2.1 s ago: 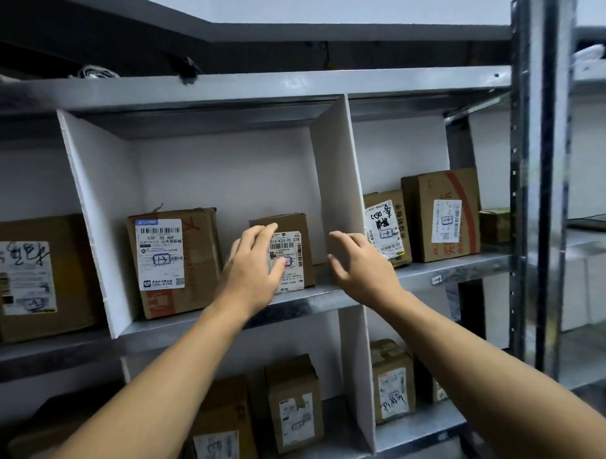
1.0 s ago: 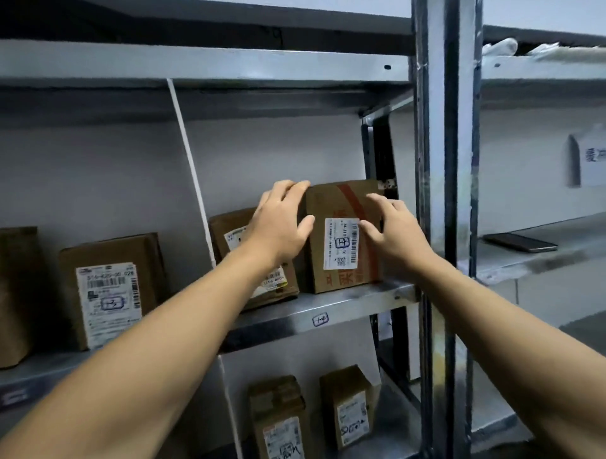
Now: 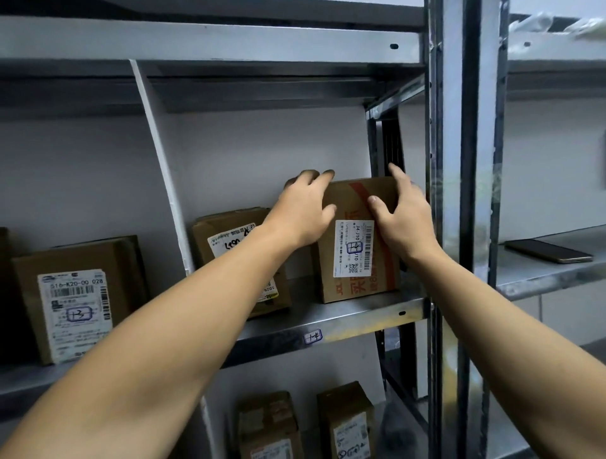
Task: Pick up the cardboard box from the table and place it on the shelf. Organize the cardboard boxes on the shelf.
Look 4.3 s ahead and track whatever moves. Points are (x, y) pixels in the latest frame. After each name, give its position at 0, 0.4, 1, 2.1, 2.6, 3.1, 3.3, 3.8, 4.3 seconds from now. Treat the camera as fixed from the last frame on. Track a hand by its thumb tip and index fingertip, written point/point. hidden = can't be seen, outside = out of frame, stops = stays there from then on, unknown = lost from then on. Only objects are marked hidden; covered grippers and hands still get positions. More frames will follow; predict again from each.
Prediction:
crumpled cardboard box with scribbled label: (237, 254) (237, 254) (254, 261) (259, 268) (259, 268) hidden hidden hidden hidden
left hand: (333, 201)/(328, 166) (263, 219)/(258, 193) (240, 234)/(234, 208) (135, 389)/(138, 331) unknown
right hand: (373, 195)/(392, 164) (303, 230)/(308, 202) (269, 254)/(279, 230) (235, 374)/(249, 333) outside unknown

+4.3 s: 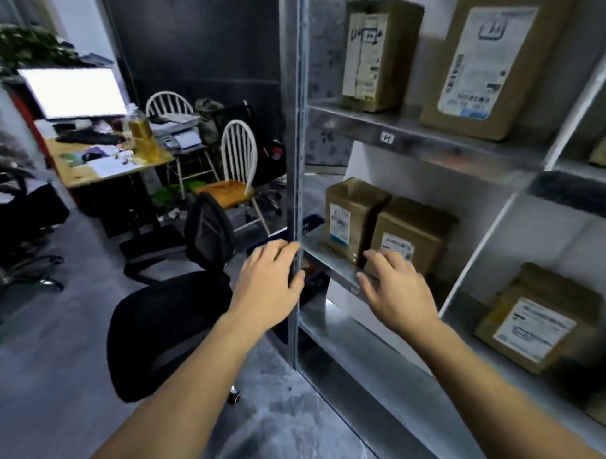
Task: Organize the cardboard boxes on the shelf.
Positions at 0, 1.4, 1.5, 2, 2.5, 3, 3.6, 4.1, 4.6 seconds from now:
left hand: (301, 268)/(297, 238) (339, 197)/(341, 182) (336, 198)/(338, 183) (362, 192)/(366, 181) (396, 225)/(403, 208) (398, 230)/(404, 215) (380, 230)/(385, 213) (382, 292)/(394, 272) (517, 323)/(531, 300)
right hand: (359, 276)/(366, 255) (359, 223)/(364, 214) (355, 215)/(360, 207) (397, 217)/(412, 218) (417, 233)/(435, 225) (423, 242)/(436, 235) (409, 246)/(422, 236) (422, 330)/(442, 315) (569, 345)/(588, 341)

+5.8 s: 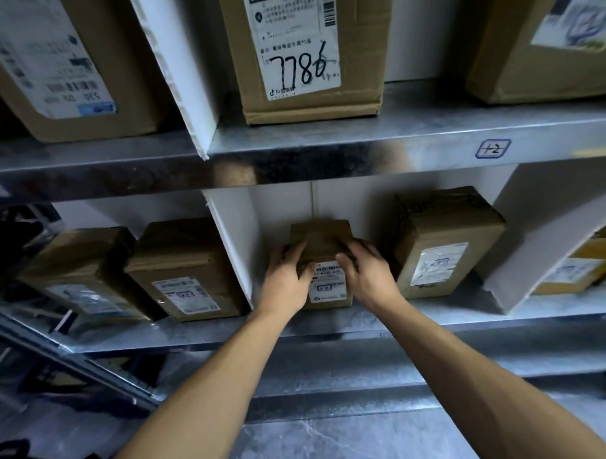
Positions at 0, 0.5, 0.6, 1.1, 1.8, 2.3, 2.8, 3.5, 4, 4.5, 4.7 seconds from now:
tall brown box with black-printed tape: (445, 242) (445, 242) (445, 242) (423, 246) (418, 249) (425, 248) (436, 249) (446, 252) stops
orange-brown taped box: (575, 267) (575, 267) (575, 267) (575, 267) (575, 267) (575, 267) (575, 267) (575, 267) (575, 267) (578, 249) (563, 248)
left hand: (315, 260)/(306, 237) (326, 267)/(323, 238) (338, 263)/(336, 234) (436, 249)/(428, 210) (439, 243)/(432, 221) (443, 245)/(436, 221) (452, 250)/(435, 217) (513, 382)/(496, 334) outside outside/(593, 212) (602, 246)/(581, 219)
right hand: (340, 254)/(341, 239) (377, 274)/(381, 252) (393, 270)/(397, 246) (482, 240)/(489, 213) (488, 234)/(486, 214) (495, 233)/(490, 211) (501, 241)/(499, 214) (582, 387)/(578, 349) outside outside outside

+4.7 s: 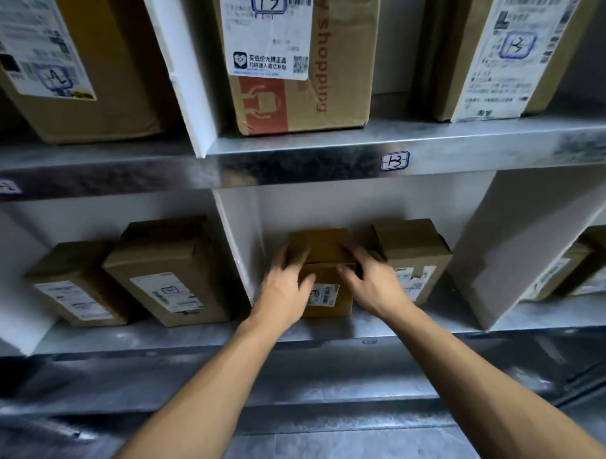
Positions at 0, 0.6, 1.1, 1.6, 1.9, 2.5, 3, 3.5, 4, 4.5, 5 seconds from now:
orange-brown taped box: (321, 273) (313, 278) (318, 277) (304, 279) stops
small brown box with torn label: (413, 259) (413, 259) (413, 259) (413, 259) (409, 265) (417, 268) (420, 268) stops
small dark brown box with handwritten label: (589, 265) (589, 265) (589, 265) (589, 265) (589, 265) (589, 265) (589, 265) (589, 265) (589, 265) (589, 265) outside
left hand: (313, 272)/(306, 245) (305, 279)/(299, 254) (311, 279)/(308, 251) (370, 276)/(369, 248) (417, 264)/(410, 234) (413, 265)/(413, 246) (419, 261)/(413, 239) (451, 326)/(445, 291) (580, 367)/(569, 325) outside outside
right hand: (341, 265)/(343, 242) (334, 271)/(335, 250) (357, 286)/(358, 267) (427, 270)/(428, 246) (436, 257)/(433, 231) (448, 269)/(445, 249) (455, 269)/(451, 247) (513, 337)/(507, 309) outside outside outside

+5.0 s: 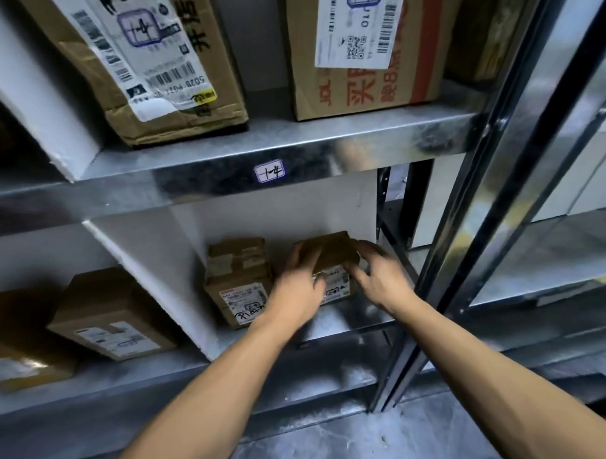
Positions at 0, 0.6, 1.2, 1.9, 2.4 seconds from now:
small taped box with handwritten label: (240, 282) (240, 282) (240, 282) (246, 283) (244, 293)
small dark brown box with handwritten label: (329, 267) (350, 266) (345, 272) stops
left hand: (323, 274)/(320, 241) (340, 272)/(337, 248) (307, 261)/(306, 236) (243, 281)/(237, 261) (241, 283)/(236, 265)
right hand: (347, 262)/(348, 239) (362, 263)/(360, 245) (338, 249)/(334, 227) (268, 280)/(261, 258) (266, 288)/(262, 265)

